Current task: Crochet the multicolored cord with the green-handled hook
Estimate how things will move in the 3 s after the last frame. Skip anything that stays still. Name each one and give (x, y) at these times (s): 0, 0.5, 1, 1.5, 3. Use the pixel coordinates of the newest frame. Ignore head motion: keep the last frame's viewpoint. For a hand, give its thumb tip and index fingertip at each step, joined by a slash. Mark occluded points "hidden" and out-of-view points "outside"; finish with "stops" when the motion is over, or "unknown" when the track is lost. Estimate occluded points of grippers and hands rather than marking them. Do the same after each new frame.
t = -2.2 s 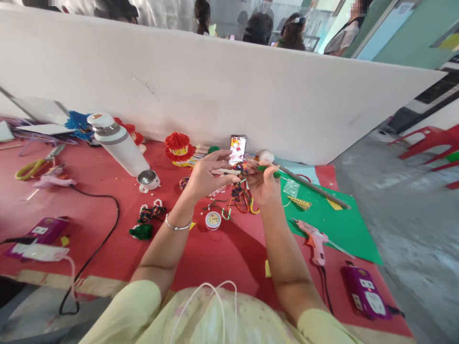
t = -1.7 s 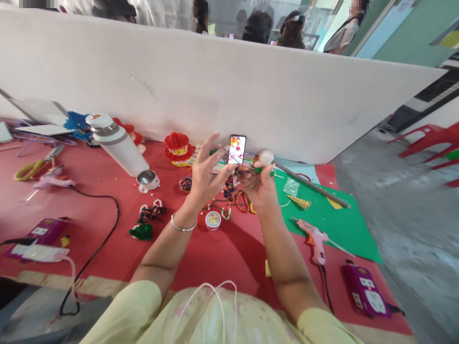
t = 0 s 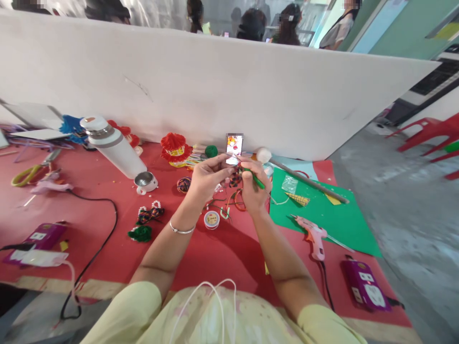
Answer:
green-handled crochet hook: (255, 178) (257, 172) (257, 171) (260, 174) (262, 167)
multicolored crocheted cord: (235, 177) (227, 181) (229, 181) (226, 181) (234, 174)
left hand: (235, 170)/(234, 156) (230, 172)/(232, 160) (230, 177)/(232, 163) (226, 174)/(230, 166) (228, 162)/(226, 168)
right hand: (243, 170)/(241, 166) (251, 166)/(242, 168) (249, 165)/(241, 169) (245, 169)/(238, 172) (264, 161)/(254, 162)

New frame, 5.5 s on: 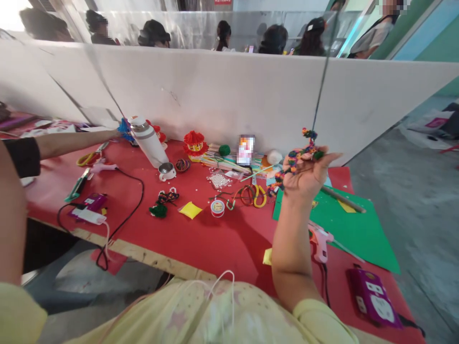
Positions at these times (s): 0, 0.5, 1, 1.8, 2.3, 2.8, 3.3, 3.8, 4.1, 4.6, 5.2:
green-handled crochet hook: (316, 155) (295, 156) (275, 158) (273, 159) (269, 160) (271, 159) (268, 162) stops
multicolored crocheted cord: (298, 159) (274, 160) (251, 165) (246, 167) (242, 168) (243, 166) (241, 170) stops
right hand: (334, 146)/(322, 151) (307, 145)/(289, 150) (276, 150)/(267, 154) (273, 150)/(263, 156) (266, 152)/(258, 155) (267, 151)/(258, 155) (256, 155)/(249, 161) (261, 154)/(254, 159) (258, 156)/(253, 157) (259, 155)/(254, 156) (256, 157)/(251, 157)

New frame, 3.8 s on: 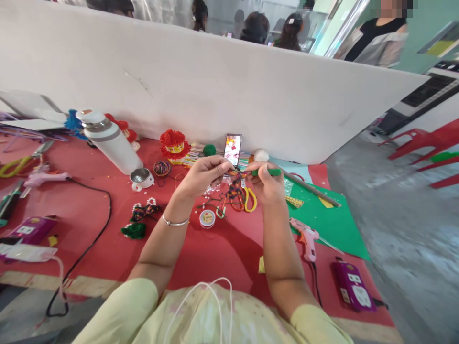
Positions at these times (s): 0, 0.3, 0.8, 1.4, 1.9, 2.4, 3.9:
left hand: (234, 164)/(233, 173) (239, 171)/(238, 169) (239, 170)/(236, 165) (238, 171)/(233, 168) (236, 172)/(228, 166) (223, 170)/(231, 150) (235, 170)/(232, 152)
right hand: (261, 165)/(250, 169) (257, 167)/(249, 166) (258, 165)/(250, 164) (254, 168)/(246, 166) (260, 167)/(249, 164) (266, 164)/(255, 164) (248, 172)/(241, 167)

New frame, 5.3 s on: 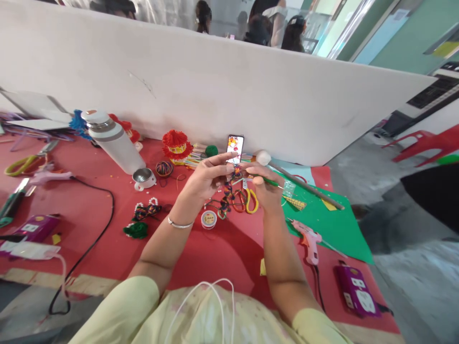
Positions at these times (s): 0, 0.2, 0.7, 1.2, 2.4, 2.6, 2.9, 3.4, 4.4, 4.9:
green-handled crochet hook: (265, 180) (268, 181) (269, 183) (272, 185) (260, 182) (263, 179) (267, 181) (261, 177) (276, 168) (285, 167)
multicolored crocheted cord: (230, 185) (231, 181) (225, 186) (226, 188) (238, 185) (229, 187) (225, 188) (235, 190) (244, 174) (256, 170)
left hand: (234, 168)/(235, 155) (233, 171)/(235, 155) (236, 172)/(234, 156) (234, 175)/(237, 159) (240, 167)/(237, 158) (234, 166)/(232, 157) (229, 168)/(231, 159) (240, 171)/(240, 167) (194, 141)/(215, 140) (191, 136)/(222, 144)
right hand: (252, 181)/(248, 171) (253, 182)/(247, 174) (252, 185)/(246, 175) (254, 185)/(247, 179) (246, 178)/(245, 168) (250, 178)/(248, 168) (249, 181)/(248, 171) (255, 175)/(247, 169) (277, 159)/(265, 161) (293, 157)/(278, 159)

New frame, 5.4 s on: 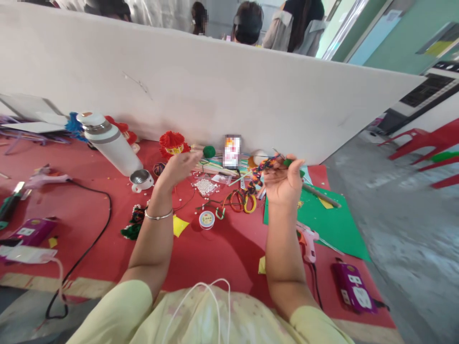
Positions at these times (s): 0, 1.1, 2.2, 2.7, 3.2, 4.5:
green-handled crochet hook: hidden (300, 162) (285, 164) (281, 170) (271, 177) hidden
multicolored crocheted cord: (267, 167) (273, 168) (259, 170) (253, 175) (242, 177) (226, 187)

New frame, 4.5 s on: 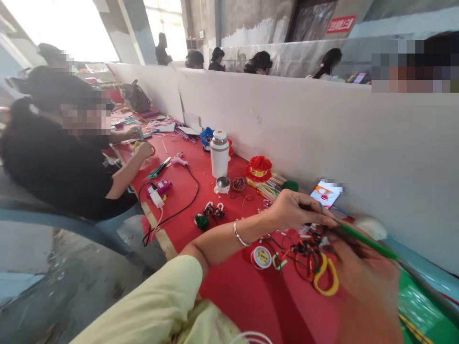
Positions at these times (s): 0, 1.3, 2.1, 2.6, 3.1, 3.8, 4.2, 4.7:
green-handled crochet hook: hidden (373, 258) (360, 261) (370, 258) (369, 257) (369, 256) stops
multicolored crocheted cord: (311, 245) (322, 239) (326, 235) (324, 237) (319, 235) (318, 237) (314, 234) (314, 238)
left hand: (341, 232)/(319, 224) (327, 228)/(330, 196) (326, 228)/(332, 196) (328, 228)/(331, 198) (329, 226)/(331, 197) (328, 224)/(330, 197) (327, 224)/(330, 196) (327, 230)/(332, 203)

